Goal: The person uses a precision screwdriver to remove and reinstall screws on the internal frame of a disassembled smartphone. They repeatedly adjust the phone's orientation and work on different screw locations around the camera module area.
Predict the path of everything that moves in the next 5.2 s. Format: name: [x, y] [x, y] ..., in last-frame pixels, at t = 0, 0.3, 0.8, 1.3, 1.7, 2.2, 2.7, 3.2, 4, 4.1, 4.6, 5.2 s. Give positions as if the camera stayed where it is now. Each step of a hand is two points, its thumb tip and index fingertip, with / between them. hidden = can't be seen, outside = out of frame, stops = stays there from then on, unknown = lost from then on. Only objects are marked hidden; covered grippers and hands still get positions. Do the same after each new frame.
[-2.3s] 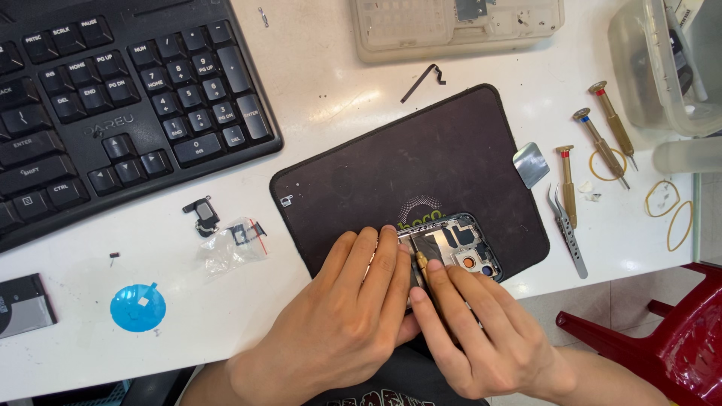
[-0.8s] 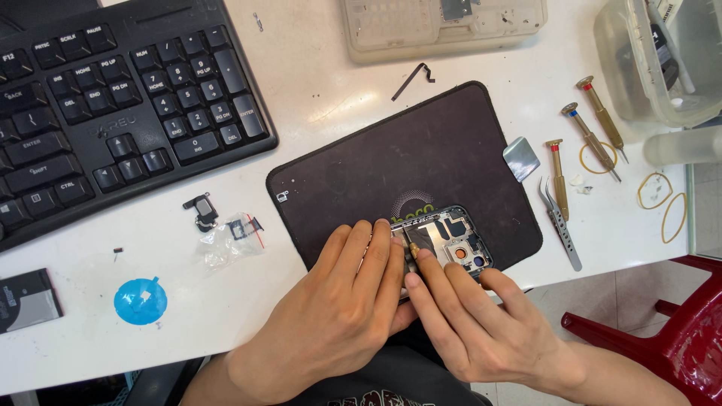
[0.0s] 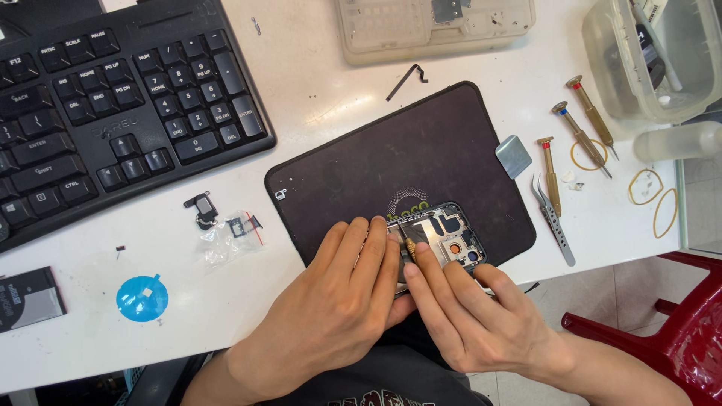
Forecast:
open smartphone housing: [420, 248] [417, 248] [419, 247] [409, 267] [433, 293] [427, 300] [417, 303] [410, 307] [400, 318] [404, 320] [406, 320] [470, 360]
gold precision screwdriver with black cap: [422, 268] [421, 269] [422, 269] [592, 269] [525, 243] [506, 270] [496, 270] [487, 275] [477, 283] [479, 281] [484, 283] [510, 283]
left hand: [415, 297]/[389, 236] [411, 297]/[387, 237] [408, 294]/[388, 233] [401, 316]/[405, 240] [407, 328]/[440, 265] [407, 339]/[434, 276] [407, 338]/[425, 275] [393, 341]/[417, 261] [387, 358]/[414, 287] [392, 358]/[413, 287] [398, 358]/[404, 287] outside/[436, 310]
right hand: [423, 291]/[415, 261] [420, 294]/[413, 267] [409, 298]/[402, 271] [630, 256]/[627, 221] [500, 256]/[493, 226] [473, 278]/[467, 253] [463, 278]/[457, 254] [453, 281]/[448, 253] [448, 288]/[440, 260] [449, 288]/[442, 261] [452, 287]/[449, 256] [466, 300]/[438, 260]

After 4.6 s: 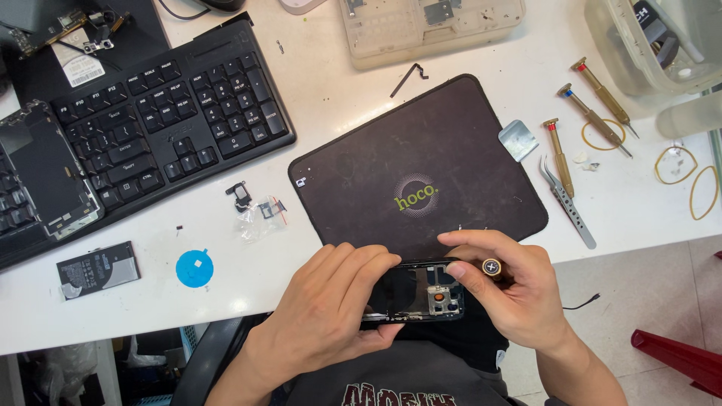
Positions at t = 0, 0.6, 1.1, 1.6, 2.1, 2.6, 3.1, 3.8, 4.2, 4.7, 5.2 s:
open smartphone housing: [400, 293] [444, 322] [406, 274] [399, 254] [404, 253] [404, 256] [402, 257] [398, 257] stops
gold precision screwdriver with black cap: [483, 264] [490, 252] [591, 213] [476, 237] [433, 235] [429, 235] [429, 238] [423, 244] stops
left hand: [394, 329]/[389, 257] [415, 380]/[423, 281] [347, 224]/[437, 217] [343, 208]/[428, 213] [348, 216]/[418, 210] [345, 219]/[411, 212] [345, 220]/[408, 215] [340, 218]/[399, 214] [339, 224]/[399, 217] [337, 227]/[393, 218] [338, 224]/[393, 216]
right hand: [452, 269]/[447, 238] [445, 268]/[418, 232] [600, 175]/[555, 186] [492, 222]/[492, 209] [434, 259]/[440, 237] [430, 259]/[435, 236] [426, 264]/[432, 241] [423, 271]/[423, 250] [418, 268]/[423, 249] [428, 266]/[423, 244] [420, 271]/[416, 254]

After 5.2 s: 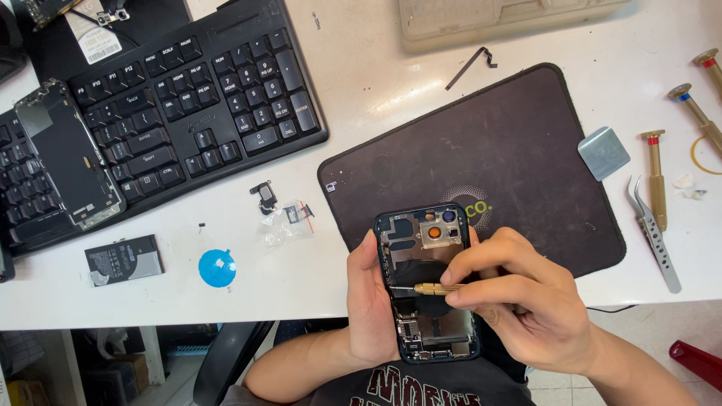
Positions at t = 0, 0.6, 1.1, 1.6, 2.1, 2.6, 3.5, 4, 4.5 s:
open smartphone housing: [428, 283] [427, 284] [423, 284] [425, 287] [420, 288] [423, 292] [426, 329] [420, 326] [418, 331]
gold precision screwdriver with black cap: [465, 292] [465, 291] [461, 288] [466, 294] [460, 290] [559, 237] [578, 179] stops
left hand: [366, 233]/[429, 231] [365, 231]/[432, 231] [362, 227]/[458, 239] [365, 235]/[462, 243] [358, 237]/[454, 242] [355, 259]/[441, 204] [421, 381]/[350, 225] [415, 374]/[356, 238] [416, 383]/[356, 246]
right hand: [456, 305]/[455, 292] [455, 297]/[462, 282] [461, 297]/[484, 281] [463, 295]/[486, 296] [456, 302]/[479, 279] [551, 241]/[585, 242] [455, 389]/[466, 263] [449, 384]/[460, 264] [448, 384]/[465, 266]

